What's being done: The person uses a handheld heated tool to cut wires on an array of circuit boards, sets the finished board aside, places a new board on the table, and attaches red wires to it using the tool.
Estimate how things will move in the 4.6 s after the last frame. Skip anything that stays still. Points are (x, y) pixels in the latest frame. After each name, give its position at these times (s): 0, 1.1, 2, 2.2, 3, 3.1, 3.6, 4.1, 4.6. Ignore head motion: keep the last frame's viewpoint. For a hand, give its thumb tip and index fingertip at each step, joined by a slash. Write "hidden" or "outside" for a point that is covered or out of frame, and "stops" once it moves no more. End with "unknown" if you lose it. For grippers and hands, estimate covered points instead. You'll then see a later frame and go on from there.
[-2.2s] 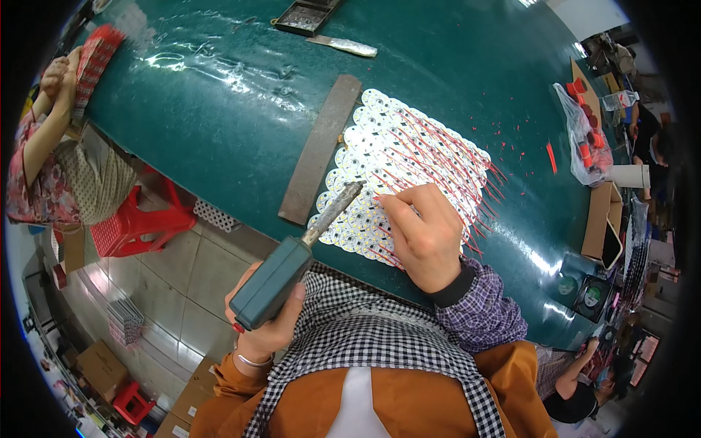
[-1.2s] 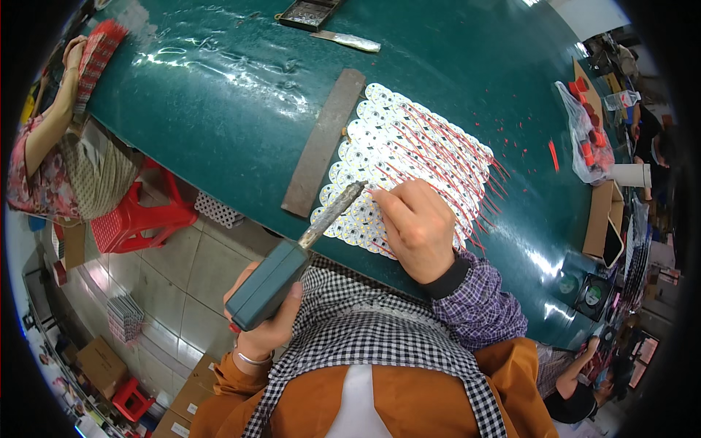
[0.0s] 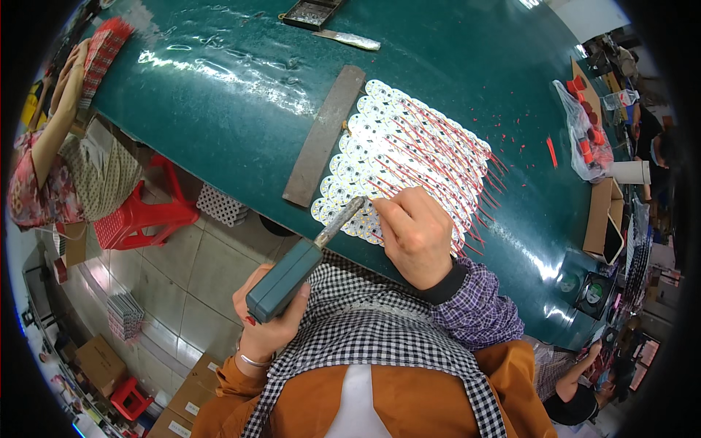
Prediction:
dark green soldering gun: (298, 264) (249, 270) (250, 255) (235, 225) (232, 188) (228, 196) (237, 231) (243, 247) (278, 270)
small bunch of red wires: (551, 151) (551, 151) (551, 151) (551, 151) (551, 151) (547, 148) (547, 147) (429, 187) (370, 210)
left hand: (304, 290)/(294, 277) (277, 295)/(258, 273) (281, 280)/(255, 255) (266, 252)/(247, 229) (261, 219)/(246, 193) (254, 224)/(239, 199) (265, 258)/(244, 230) (269, 288)/(241, 244) (290, 297)/(282, 280)
right hand: (384, 213)/(382, 207) (526, 410)/(530, 410) outside (577, 399)/(590, 375) (555, 160)/(553, 146) (547, 153)/(546, 142) (547, 150)/(548, 145) (441, 202)/(435, 188) (381, 224)/(377, 212)

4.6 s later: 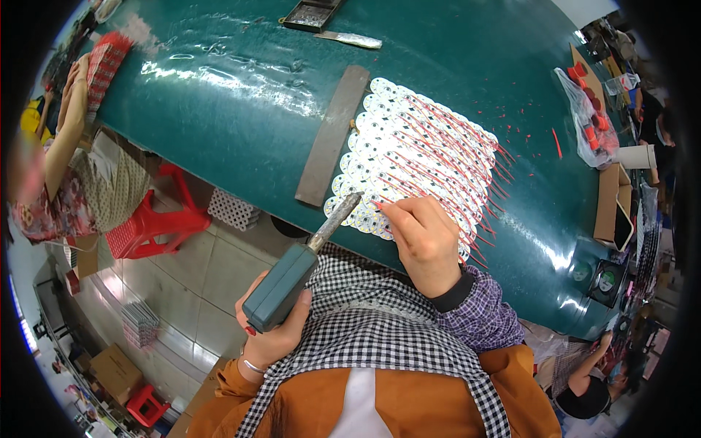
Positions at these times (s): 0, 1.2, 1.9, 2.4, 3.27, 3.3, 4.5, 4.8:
dark green soldering gun: (294, 270) (283, 277) (298, 283) (304, 281) (288, 286) (288, 286) (292, 293) (277, 298)
small bunch of red wires: (381, 206) (397, 210) (378, 223) (378, 223) (383, 220) (383, 221) (370, 225) (369, 226)
left hand: (306, 297)/(297, 279) (297, 299)/(285, 283) (306, 308)/(298, 292) (309, 305)/(303, 292) (299, 310)/(288, 295) (300, 309)/(288, 295) (301, 313)/(293, 302) (292, 313)/(283, 301)
right hand: (393, 219)/(389, 208) (413, 232)/(408, 214) (394, 237)/(387, 223) (396, 238)/(387, 224) (397, 235)/(392, 221) (399, 235)/(394, 220) (383, 239)/(377, 224) (383, 239)/(377, 226)

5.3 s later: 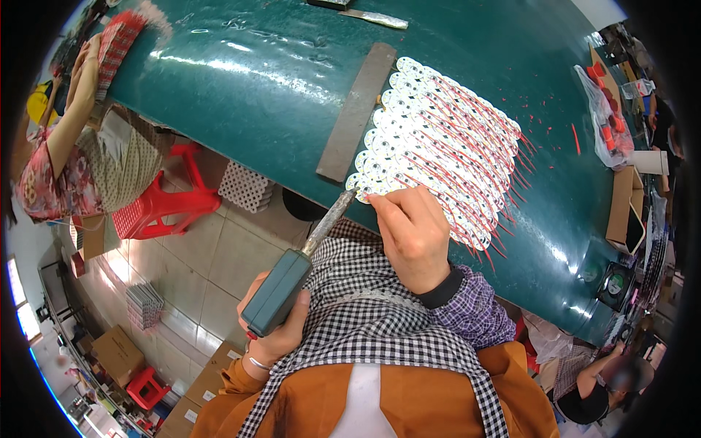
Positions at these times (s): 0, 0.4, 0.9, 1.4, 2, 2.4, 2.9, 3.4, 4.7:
dark green soldering gun: (290, 273) (296, 269) (282, 277) (294, 270) (303, 266) (289, 267) (298, 254) (306, 251) (307, 249)
small bunch of red wires: (369, 197) (368, 197) (369, 197) (375, 193) (377, 193) (376, 192) (375, 176) (376, 176) (386, 170)
left hand: (302, 297)/(292, 281) (304, 296)/(294, 282) (294, 296)/(286, 283) (303, 294)/(294, 279) (311, 285)/(302, 271) (301, 288)/(291, 272) (306, 279)/(297, 262) (312, 271)/(304, 259) (313, 273)/(306, 260)
right hand: (382, 213)/(377, 199) (382, 213)/(376, 199) (381, 214)/(376, 198) (388, 206)/(384, 195) (392, 209)/(385, 195) (391, 205)/(385, 193) (386, 193)/(382, 180) (388, 192)/(383, 178) (394, 182)/(395, 177)

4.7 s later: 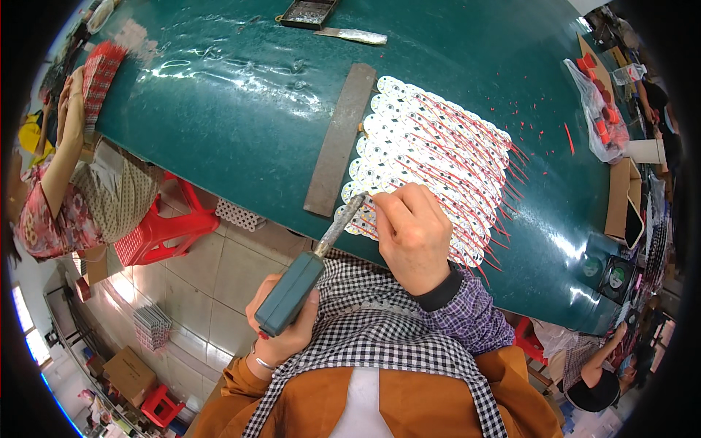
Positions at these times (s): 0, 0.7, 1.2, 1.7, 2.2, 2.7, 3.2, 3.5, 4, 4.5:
dark green soldering gun: (303, 275) (288, 265) (274, 239) (292, 241) (282, 252) (283, 264) (290, 270) (297, 266) (303, 260) (295, 269)
small bunch of red wires: (568, 138) (568, 138) (568, 138) (567, 132) (486, 140) (372, 195) (372, 190) stops
left hand: (312, 297)/(303, 286) (308, 283)/(295, 260) (298, 259)/(285, 233) (307, 261)/(291, 238) (304, 271)/(293, 249) (302, 284)/(292, 267) (304, 293)/(293, 277) (308, 292)/(296, 276) (310, 283)/(300, 270) (306, 291)/(296, 276)
right hand: (382, 208)/(382, 203) (416, 223)/(414, 213) (569, 145)/(573, 136) (566, 139)/(570, 140) (494, 149)/(495, 141) (388, 205)/(383, 196) (392, 205)/(387, 191) (389, 203)/(384, 189) (386, 202)/(381, 188) (392, 206)/(383, 190)

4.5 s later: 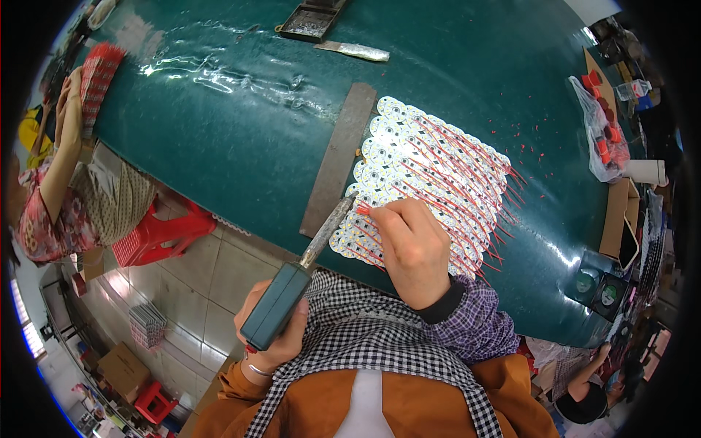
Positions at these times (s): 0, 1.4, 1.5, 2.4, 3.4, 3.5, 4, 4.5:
dark green soldering gun: (290, 285) (293, 279) (299, 277) (285, 271) (304, 257) (304, 257) (291, 264) (311, 262)
small bunch of red wires: (365, 211) (376, 205) (376, 205) (378, 208) (375, 182) (376, 182) (380, 186) (397, 195)
left hand: (300, 306)/(291, 291) (302, 301)/(295, 288) (306, 296)/(300, 284) (301, 297)/(289, 277) (309, 278)/(302, 265) (309, 277)/(302, 264) (303, 286)/(294, 270) (318, 284)/(310, 268)
right hand: (387, 229)/(379, 213) (397, 223)/(391, 208) (398, 223)/(392, 209) (399, 225)/(394, 213) (395, 203)/(388, 187) (395, 204)/(389, 188) (398, 206)/(391, 193) (415, 216)/(408, 196)

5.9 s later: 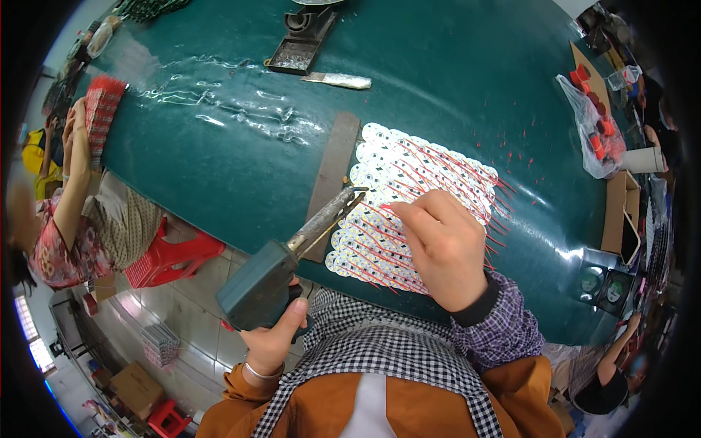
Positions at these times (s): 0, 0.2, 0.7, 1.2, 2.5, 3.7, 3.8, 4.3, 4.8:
dark green soldering gun: (275, 266) (290, 268) (306, 266) (307, 267) (292, 257) (296, 254) (297, 252) (315, 245) (312, 248)
small bunch of red wires: (387, 207) (377, 201) (373, 201) (374, 201) (381, 185) (370, 185) (371, 187) (380, 180) hidden
left hand: (301, 303)/(275, 268) (306, 298)/(291, 278) (316, 294)/(307, 278) (315, 294)/(306, 278) (310, 285)/(296, 267) (309, 283)/(299, 266) (311, 282)/(299, 265) (320, 272)/(310, 257) (317, 275)/(310, 261)
right hand: (407, 222)/(401, 209) (391, 214)/(388, 207) (389, 214)/(383, 205) (394, 216)/(386, 207) (399, 197)/(394, 191) (385, 195)/(382, 190) (387, 196)/(384, 191) (395, 193)/(391, 186) unknown

